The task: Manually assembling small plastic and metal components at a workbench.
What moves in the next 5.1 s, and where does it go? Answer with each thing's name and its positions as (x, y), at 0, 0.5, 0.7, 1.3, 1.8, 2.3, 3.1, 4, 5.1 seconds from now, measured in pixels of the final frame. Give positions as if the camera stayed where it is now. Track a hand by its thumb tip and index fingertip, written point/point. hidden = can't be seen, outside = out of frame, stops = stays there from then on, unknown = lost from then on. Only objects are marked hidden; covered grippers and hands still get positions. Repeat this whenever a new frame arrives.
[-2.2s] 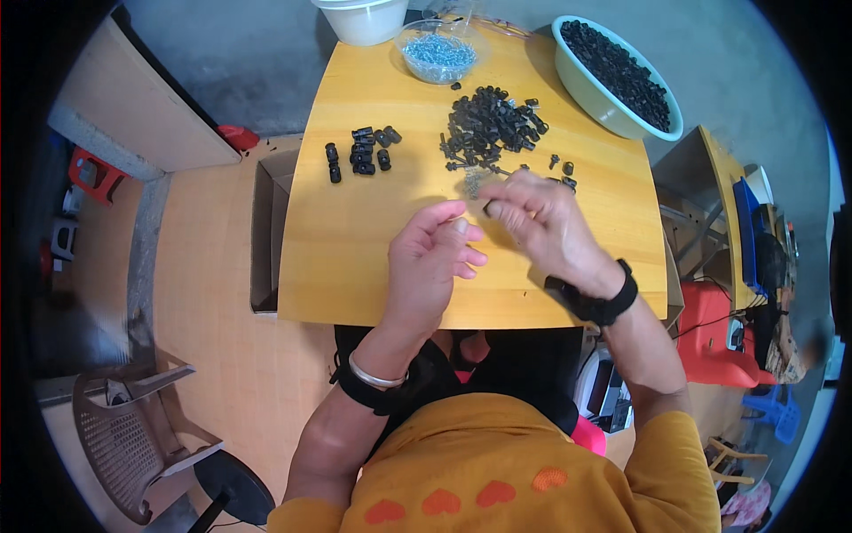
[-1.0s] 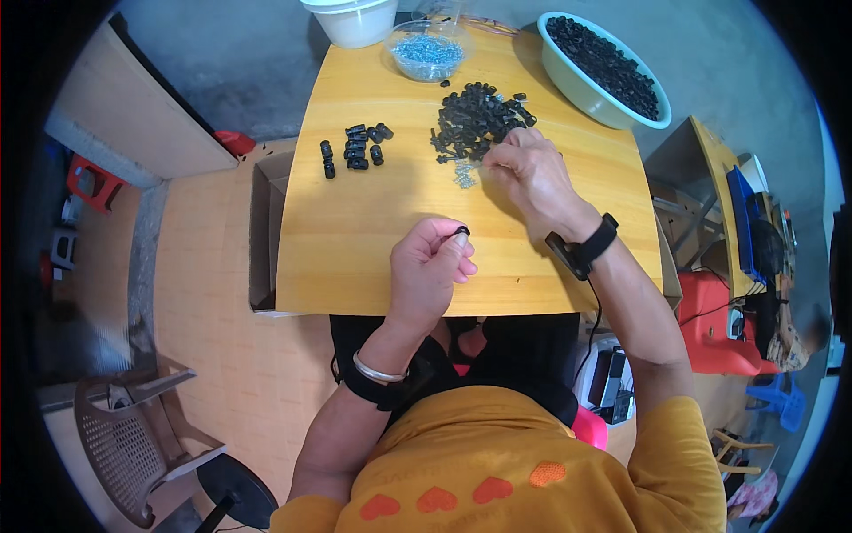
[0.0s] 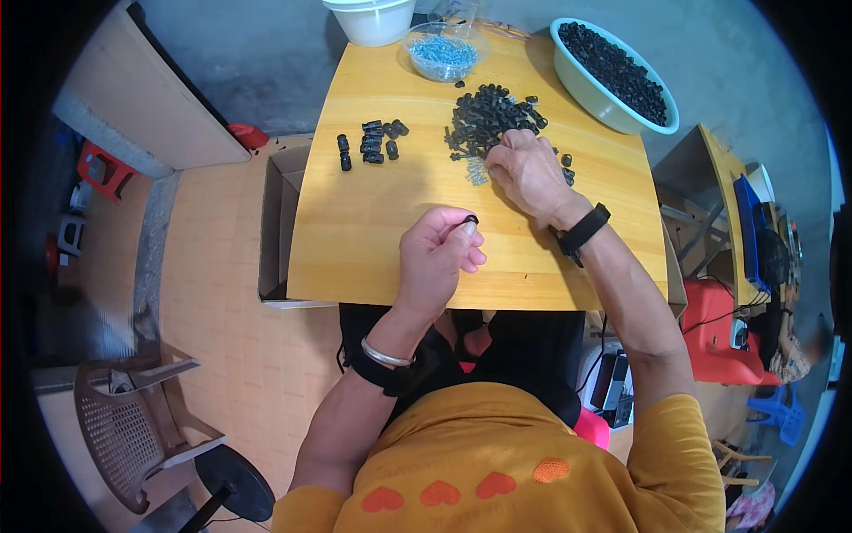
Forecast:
black plastic cylindrical housing: (470, 220) (477, 229) (483, 234) (494, 241) (497, 234) (470, 211) (467, 208) (469, 207) (473, 214)
left hand: (468, 225)/(474, 220) (477, 236)/(481, 228) (484, 242)/(486, 232) (491, 250)/(495, 243) (493, 238)/(495, 235) (465, 217)/(471, 213) (466, 216)/(472, 211) (468, 216)/(474, 211) (475, 221)/(481, 217)
right hand: (498, 171)/(495, 167) (504, 224)/(506, 217) (505, 232)/(511, 225) (499, 237)/(498, 242) (502, 224)/(478, 230) (538, 211)/(535, 212) (521, 153)/(507, 147) (512, 145)/(503, 137) (484, 200)/(483, 206)

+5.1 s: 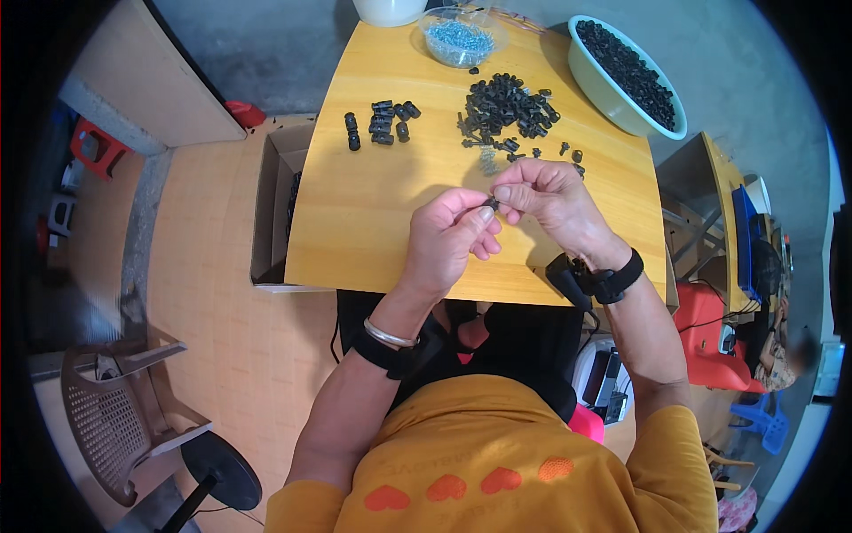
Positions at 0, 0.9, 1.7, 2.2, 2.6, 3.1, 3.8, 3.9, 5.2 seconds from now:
black plastic cylindrical housing: (489, 204) (487, 203) (491, 205) (463, 187) (444, 175) (407, 147) stops
black plastic cylindrical housing: hidden hidden hidden hidden hidden hidden (504, 186) (502, 193) (474, 203)
left hand: (487, 211)/(492, 207) (485, 206)/(491, 209) (487, 202)/(492, 208) (479, 202)/(488, 206) (437, 178)/(446, 181) (405, 161)/(399, 156) (486, 192)/(488, 182) (493, 193)/(495, 184) (474, 206)/(477, 201)
right hand: (500, 191)/(497, 196) (496, 192)/(496, 202) (487, 226)/(493, 192) (481, 220)/(487, 205) (501, 212)/(507, 180) (553, 140)/(548, 133) (520, 191)/(516, 186) (515, 201)/(511, 196) (534, 221)/(536, 220)

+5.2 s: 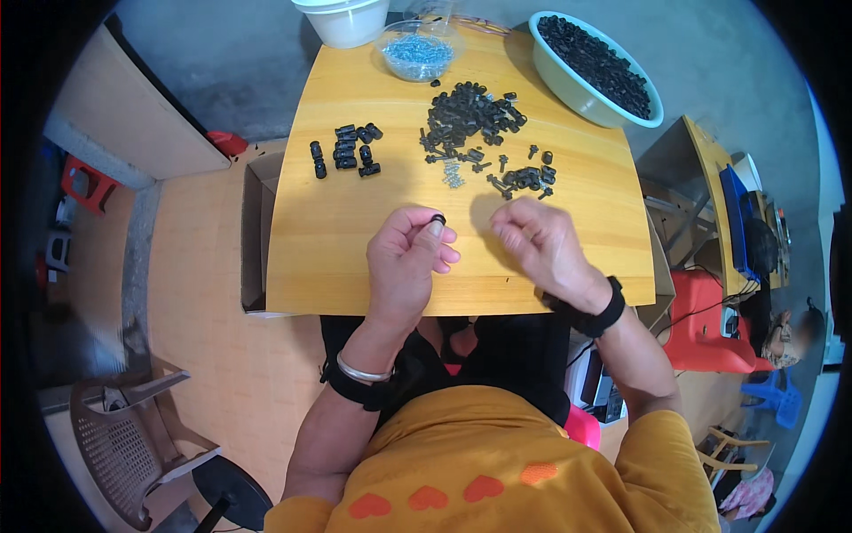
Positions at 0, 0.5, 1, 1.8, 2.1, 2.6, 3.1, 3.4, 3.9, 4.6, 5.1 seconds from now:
black plastic cylindrical housing: (438, 220) (434, 208) (440, 211) (450, 217) (462, 229) (460, 231) (463, 232) (460, 236) (459, 242) (451, 207) (449, 206)
right hand: (500, 231)/(502, 229) (478, 184)/(476, 180) (479, 187)/(480, 188) (473, 218)/(474, 212) (486, 230)/(486, 221) (470, 228)/(477, 233) (472, 223)/(474, 241) (473, 227)/(474, 245) (471, 237)/(471, 253) (526, 149)/(521, 147) (508, 143)/(506, 142)

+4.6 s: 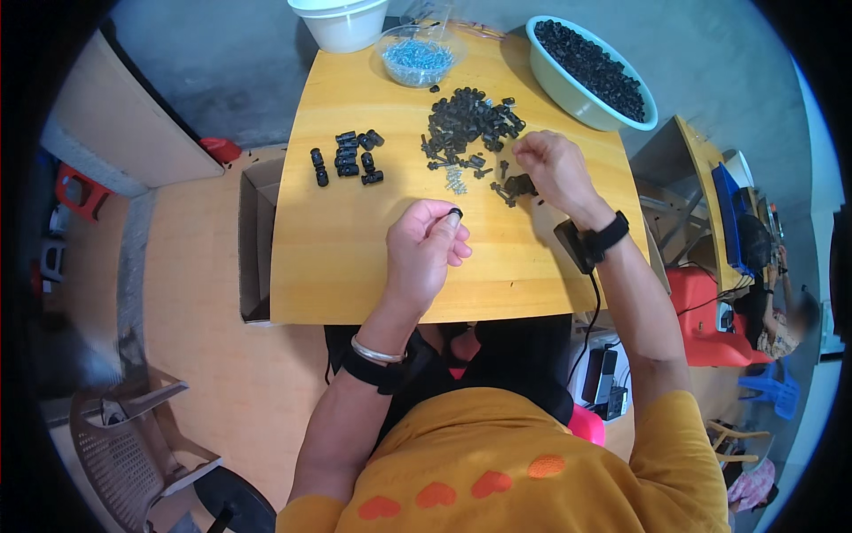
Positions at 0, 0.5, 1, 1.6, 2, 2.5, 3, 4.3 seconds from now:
right hand: (526, 155)/(521, 153) (507, 148)/(505, 147) (504, 147)/(502, 146) (476, 209)/(475, 201) (471, 214)/(470, 207) (474, 219)/(474, 212) (478, 216)/(478, 211) (467, 242)/(468, 215)

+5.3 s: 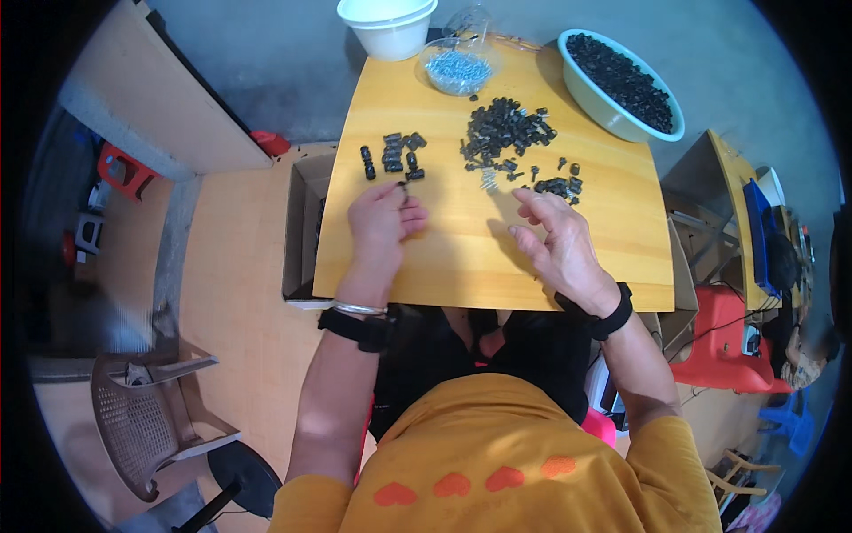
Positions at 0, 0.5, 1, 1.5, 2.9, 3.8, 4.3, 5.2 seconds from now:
black plastic cylindrical housing: hidden hidden hidden hidden (512, 245) (485, 243) (482, 219) (475, 220)
left hand: (402, 188)/(404, 186) (416, 190)/(402, 183) (433, 196)/(426, 186) (433, 199)/(431, 188) (502, 235)/(504, 235) (485, 242)/(486, 238) (483, 220)/(483, 217) (476, 223)/(478, 221)
right hand: (519, 232)/(520, 197) (544, 154)/(538, 151) (527, 155)/(525, 155) (520, 169)/(516, 166) (518, 250)/(515, 239) (568, 259)/(563, 256) (556, 171)/(556, 170) (506, 198)/(501, 193)

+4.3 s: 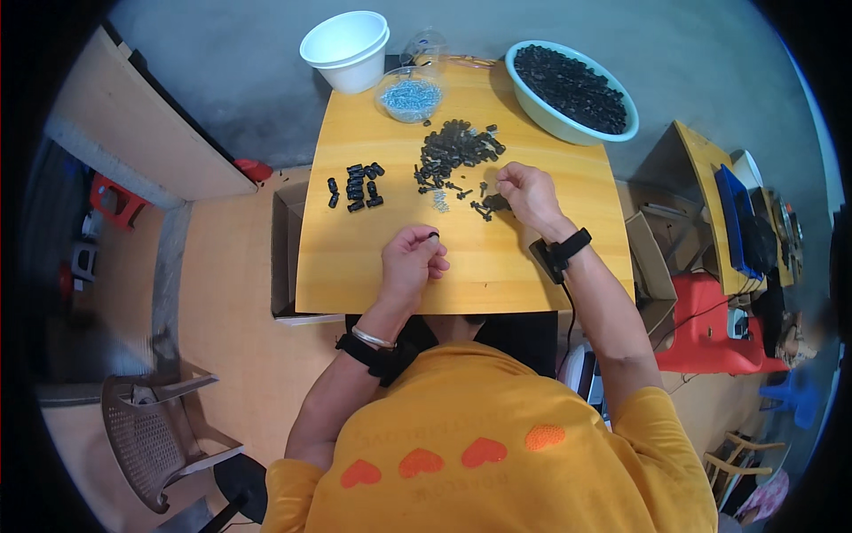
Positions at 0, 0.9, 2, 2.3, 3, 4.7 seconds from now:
right hand: (503, 184)/(504, 182) (456, 214)/(452, 210) (447, 208)/(441, 203) (444, 207)/(437, 201) (458, 192)/(453, 188) (459, 242)/(456, 225)

